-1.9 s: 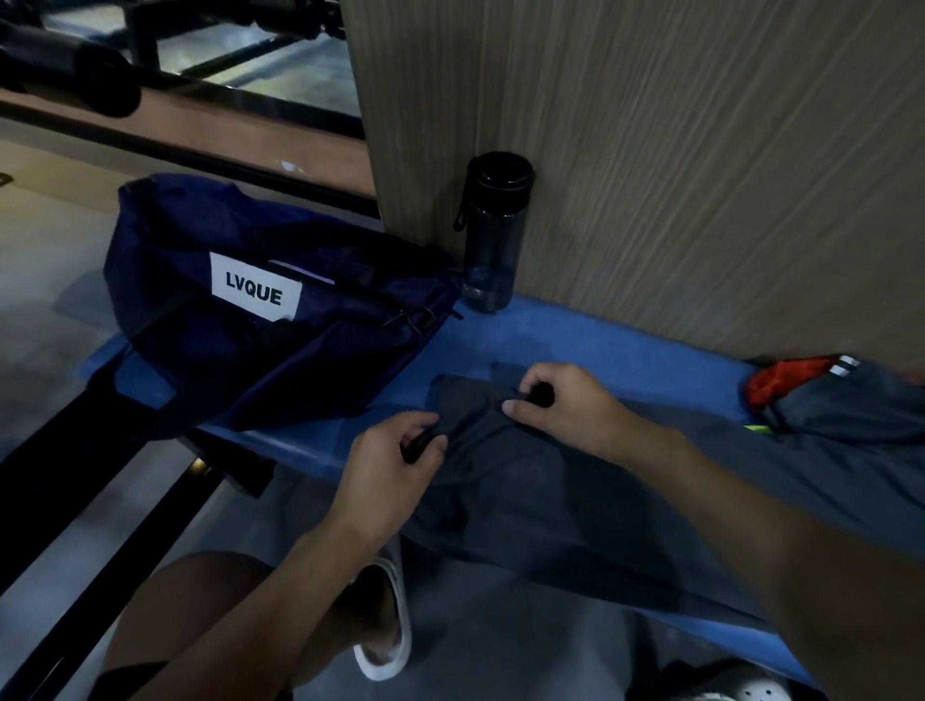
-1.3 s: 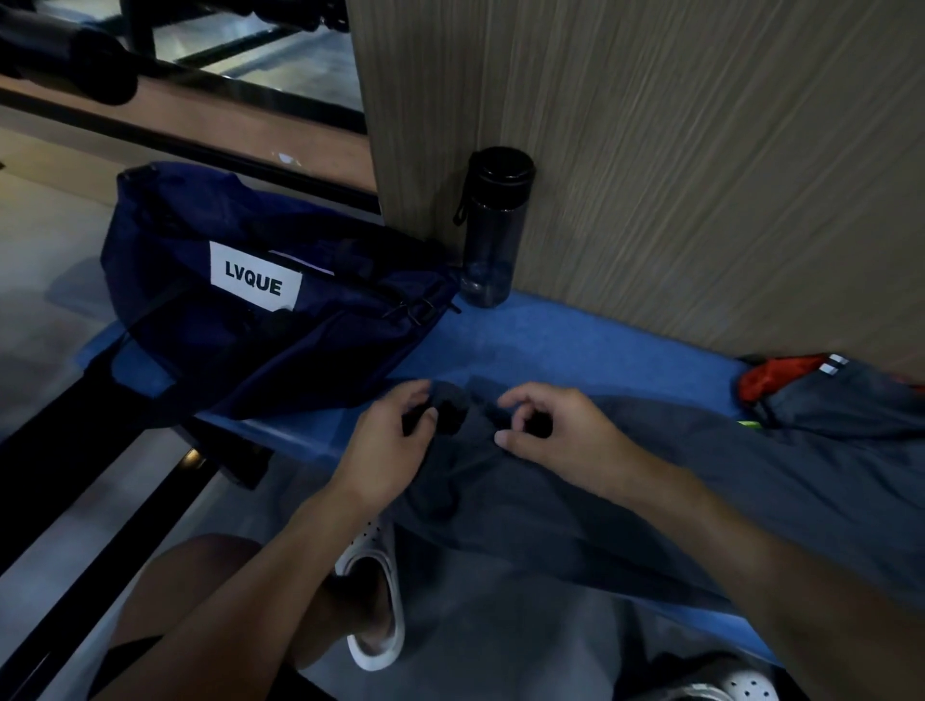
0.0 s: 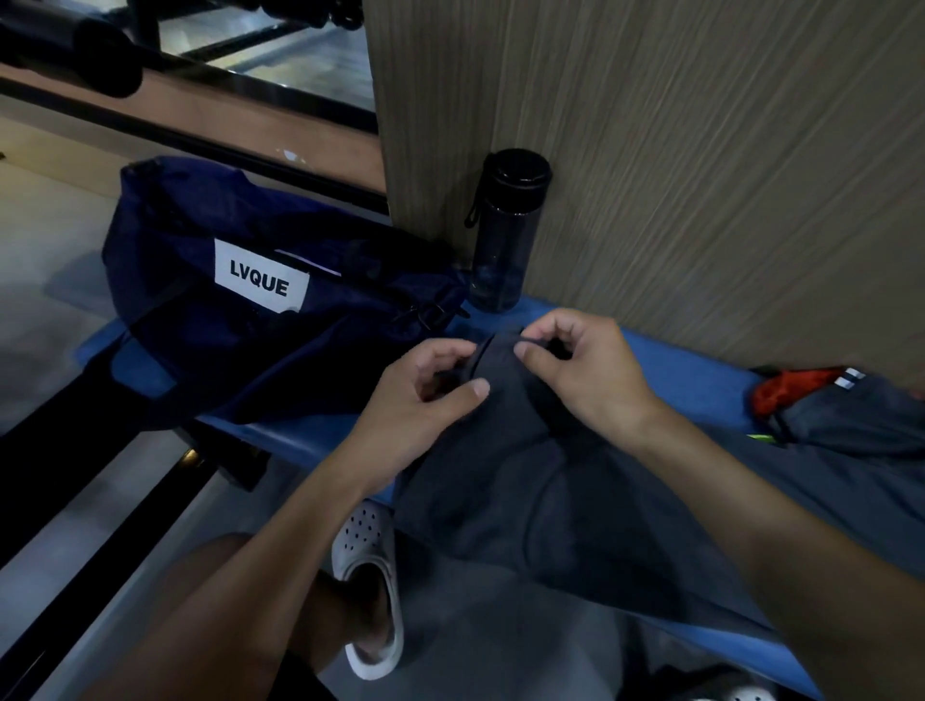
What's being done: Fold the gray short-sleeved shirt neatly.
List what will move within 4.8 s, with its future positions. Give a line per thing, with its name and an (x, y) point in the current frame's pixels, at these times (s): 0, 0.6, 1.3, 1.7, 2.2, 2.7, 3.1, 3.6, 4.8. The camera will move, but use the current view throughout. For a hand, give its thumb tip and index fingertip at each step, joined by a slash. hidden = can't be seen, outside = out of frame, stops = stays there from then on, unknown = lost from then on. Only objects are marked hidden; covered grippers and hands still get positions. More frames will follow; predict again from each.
gray short-sleeved shirt: (636, 513) (621, 480) (749, 495) (757, 494) (689, 493) (735, 517) (757, 535) (747, 534) (794, 586)
left hand: (484, 384)/(480, 350) (433, 430)/(418, 399) (513, 426)/(511, 375) (550, 442)/(552, 387) (602, 496)/(617, 435) (700, 477)/(717, 424) (823, 413)/(792, 388) (773, 411)/(761, 398) (838, 546)/(842, 518)
right hand: (514, 348)/(517, 352) (539, 307)/(541, 289) (546, 434)/(542, 393) (604, 458)/(600, 411) (714, 490)/(693, 442) (839, 524)/(841, 481) outside (891, 387)/(886, 377) outside

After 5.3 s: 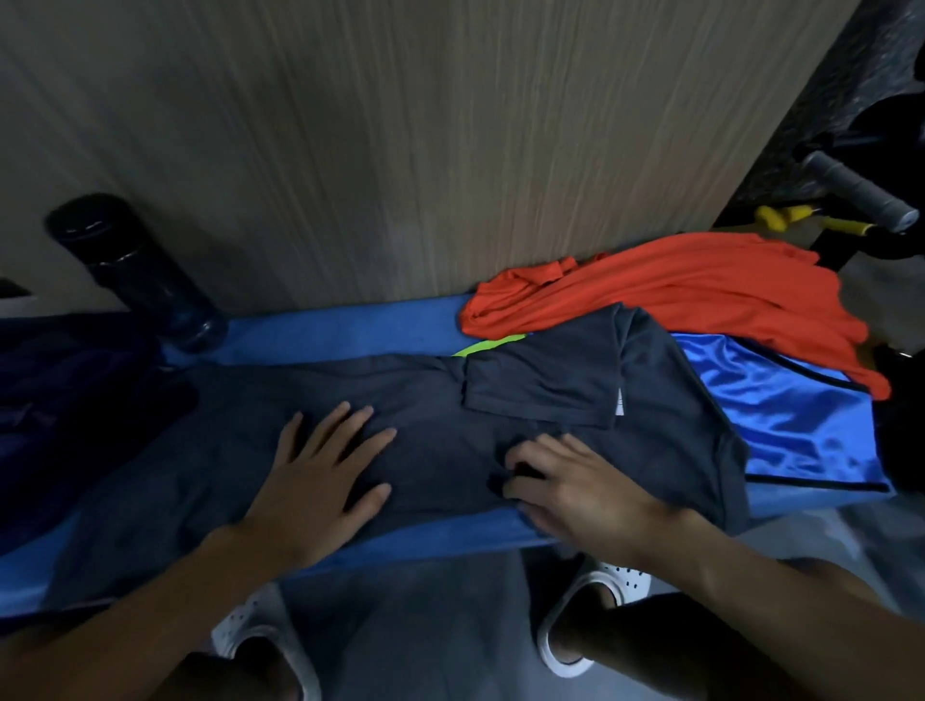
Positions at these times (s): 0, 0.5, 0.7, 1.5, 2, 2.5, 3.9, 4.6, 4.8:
gray short-sleeved shirt: (426, 441) (404, 435) (397, 436) (406, 435) (445, 454) (479, 480) (367, 468) (290, 435) (308, 425)
left hand: (383, 482)/(384, 437) (391, 551)/(380, 527) (385, 540)/(373, 536) (399, 563)/(436, 502) (417, 479)/(431, 427) (580, 388)/(597, 343) (427, 369)/(449, 368) (406, 479)/(427, 414) (430, 456)/(443, 398)
right hand: (522, 509)/(510, 494) (518, 491)/(518, 493) (514, 475)/(516, 481) (565, 471)/(555, 436) (592, 479)/(577, 433) (683, 435)/(701, 414) (483, 507)/(492, 488) (465, 475)/(478, 431) (484, 453)/(496, 411)

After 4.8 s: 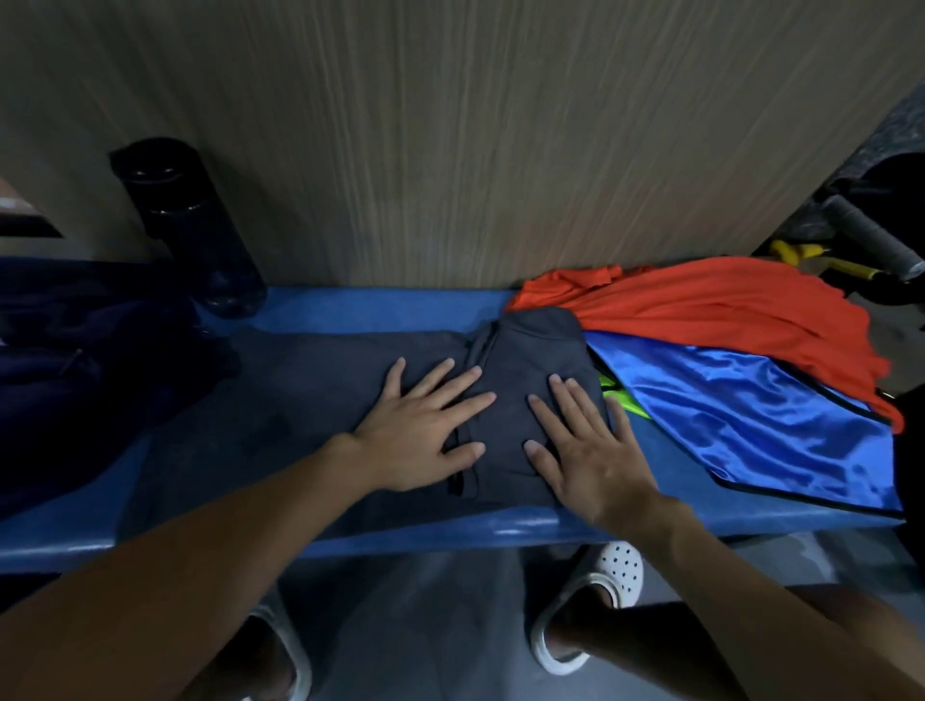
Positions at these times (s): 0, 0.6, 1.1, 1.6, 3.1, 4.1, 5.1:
gray short-sleeved shirt: (354, 402) (368, 444) (336, 445) (353, 433) (446, 431) (452, 433) (464, 437)
left hand: (480, 445)/(490, 389) (201, 508)/(150, 486) (188, 512)/(146, 520) (196, 490)/(150, 479) (388, 506)/(385, 449) (387, 453)/(393, 400) (542, 368)/(588, 331)
right hand: (530, 447)/(538, 407) (252, 362)/(263, 335) (229, 373)/(239, 366) (279, 321)/(250, 315) (325, 354)/(330, 350) (396, 352)/(394, 331) (584, 432)/(624, 418)

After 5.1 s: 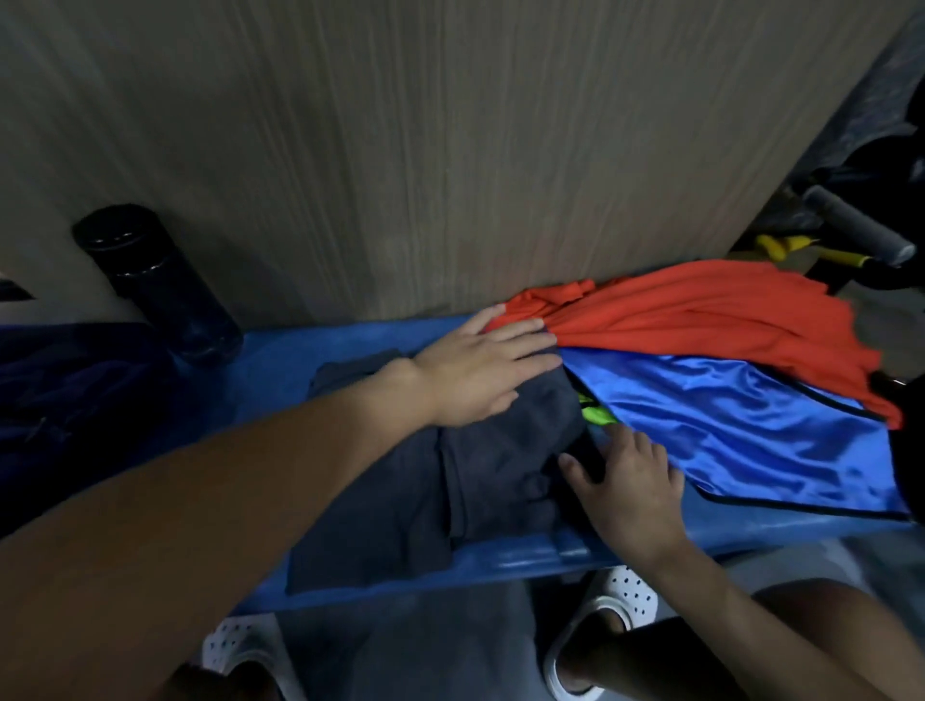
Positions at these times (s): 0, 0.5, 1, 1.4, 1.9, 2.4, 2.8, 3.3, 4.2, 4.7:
gray short-sleeved shirt: (441, 470) (461, 448) (433, 454) (382, 469) (373, 463) (378, 467) (374, 477) (386, 464) (397, 464) (397, 462)
left hand: (514, 393)/(557, 352) (493, 360)/(509, 346) (386, 401)/(388, 385) (311, 448)/(341, 421) (315, 458)/(343, 412) (323, 485)/(338, 420) (328, 465)/(322, 459) (344, 422)/(353, 410) (388, 473)/(382, 408) (398, 498)/(393, 435)
right hand: (563, 455)/(605, 437) (583, 429)/(594, 418) (491, 471)/(483, 448) (408, 553)/(394, 526) (373, 546)/(374, 526) (361, 562)/(377, 534) (455, 473)/(469, 471) (465, 428)/(465, 384) (443, 472)/(455, 421) (443, 480)/(453, 434)

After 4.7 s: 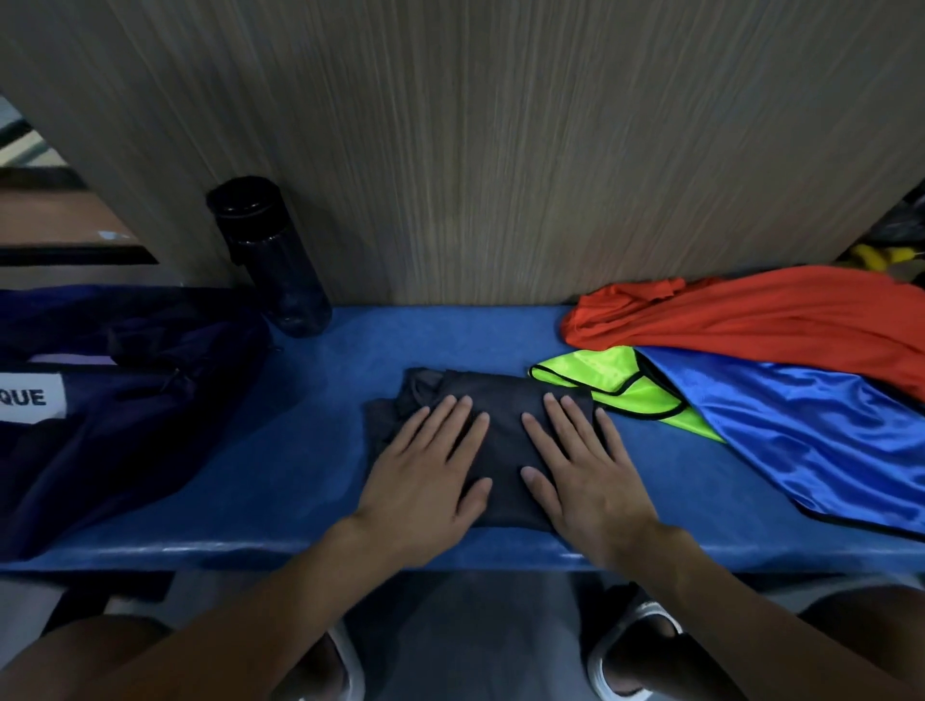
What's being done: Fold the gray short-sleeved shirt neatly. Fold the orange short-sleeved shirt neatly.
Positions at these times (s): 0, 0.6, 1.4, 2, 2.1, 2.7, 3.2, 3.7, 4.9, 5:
gray short-sleeved shirt: (500, 441) (393, 353) (359, 292) hidden hidden hidden hidden hidden hidden hidden
orange short-sleeved shirt: (766, 315) (766, 315) (766, 315) (766, 315) (799, 334) (866, 342) (704, 255) (529, 338) (594, 402) (593, 403)
left hand: (486, 478)/(478, 416) (413, 401)/(403, 344) (403, 367)/(400, 322) (548, 333)/(549, 312) (583, 335)/(579, 317) (661, 281)/(657, 288) (789, 3)/(784, 21) outside (575, 318)/(592, 319) (559, 290)/(584, 297)
right hand: (526, 465)/(532, 422) (444, 413)/(452, 361) (431, 357)/(436, 317) (649, 356)/(652, 351) (707, 353)/(709, 342) (821, 292)/(824, 290) outside outside/(918, 40) (880, 164)/outside (922, 159)/outside

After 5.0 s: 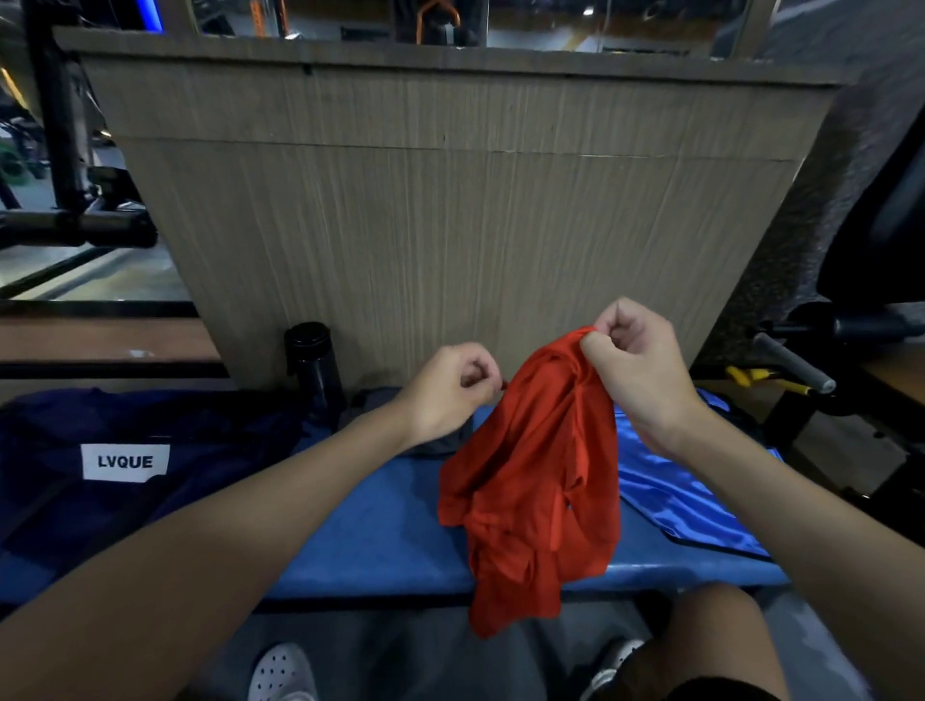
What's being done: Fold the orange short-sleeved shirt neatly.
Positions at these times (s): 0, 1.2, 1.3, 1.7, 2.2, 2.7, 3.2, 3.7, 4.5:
orange short-sleeved shirt: (538, 477) (517, 473) (515, 472) (514, 464) (479, 489) (473, 487) (474, 513) (484, 478) (498, 481)
left hand: (487, 383)/(495, 384) (494, 299)/(496, 311) (488, 321)/(487, 327) (428, 349)/(446, 344) (493, 305)/(505, 312) (482, 308)/(490, 316) (506, 408)/(491, 373) (478, 338)/(477, 352) (518, 339)/(473, 365)
right hand: (583, 340)/(598, 342) (557, 383)/(578, 401) (572, 372)/(590, 391) (599, 333)/(594, 342) (547, 401)/(544, 397) (501, 419)/(503, 421) (510, 360)/(520, 371) (561, 380)/(561, 382) (540, 321)/(535, 307)

